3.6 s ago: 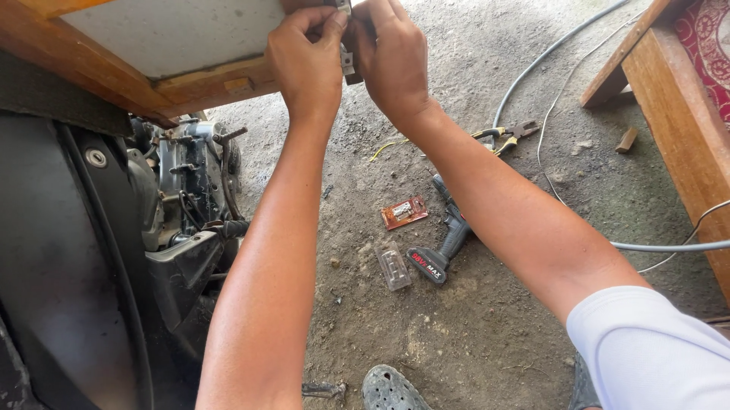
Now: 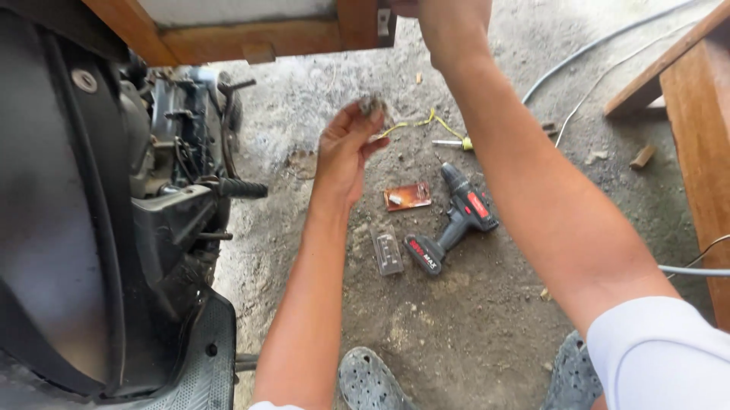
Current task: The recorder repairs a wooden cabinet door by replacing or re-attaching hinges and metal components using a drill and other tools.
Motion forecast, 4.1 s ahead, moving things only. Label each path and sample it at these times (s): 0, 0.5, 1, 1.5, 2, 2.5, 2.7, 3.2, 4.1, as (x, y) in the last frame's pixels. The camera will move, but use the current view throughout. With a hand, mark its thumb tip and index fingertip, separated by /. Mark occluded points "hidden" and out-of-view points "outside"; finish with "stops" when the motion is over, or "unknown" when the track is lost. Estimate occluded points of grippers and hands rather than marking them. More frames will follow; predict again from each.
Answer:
silver barrel bolt latch: (372, 107) outside outside hidden hidden hidden hidden hidden hidden
left hand: (375, 116)/(373, 102) outside outside outside outside outside stops

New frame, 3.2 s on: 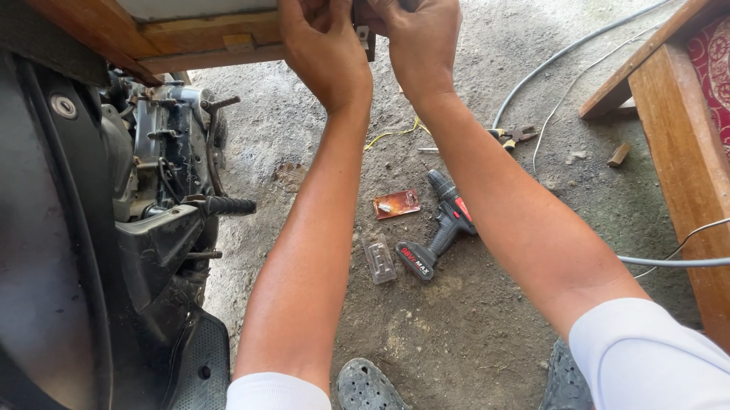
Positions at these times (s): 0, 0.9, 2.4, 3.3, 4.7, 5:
small silver bolt keeper: hidden hidden (390, 162) (392, 196) stops
left hand: outside outside (334, 7)/(327, 15) (317, 62)/(311, 69) outside outside
right hand: outside outside (387, 153)/(388, 156) (399, 159)/(401, 158) outside outside

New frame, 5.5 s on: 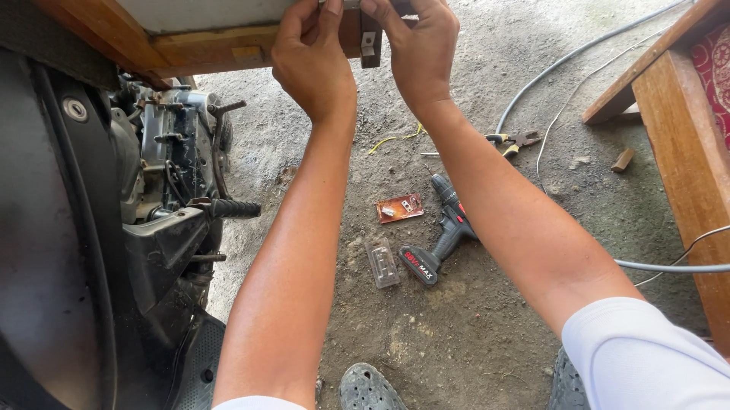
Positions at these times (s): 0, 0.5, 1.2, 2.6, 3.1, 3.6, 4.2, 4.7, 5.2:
silver barrel bolt latch: (348, 3) hidden hidden hidden hidden hidden outside stops
left hand: outside outside (328, 1)/(327, 1) (319, 3)/(316, 17) outside outside outside outside outside
right hand: (366, 2)/outside (365, 4)/outside (364, 0)/outside (370, 1)/(389, 3) unknown

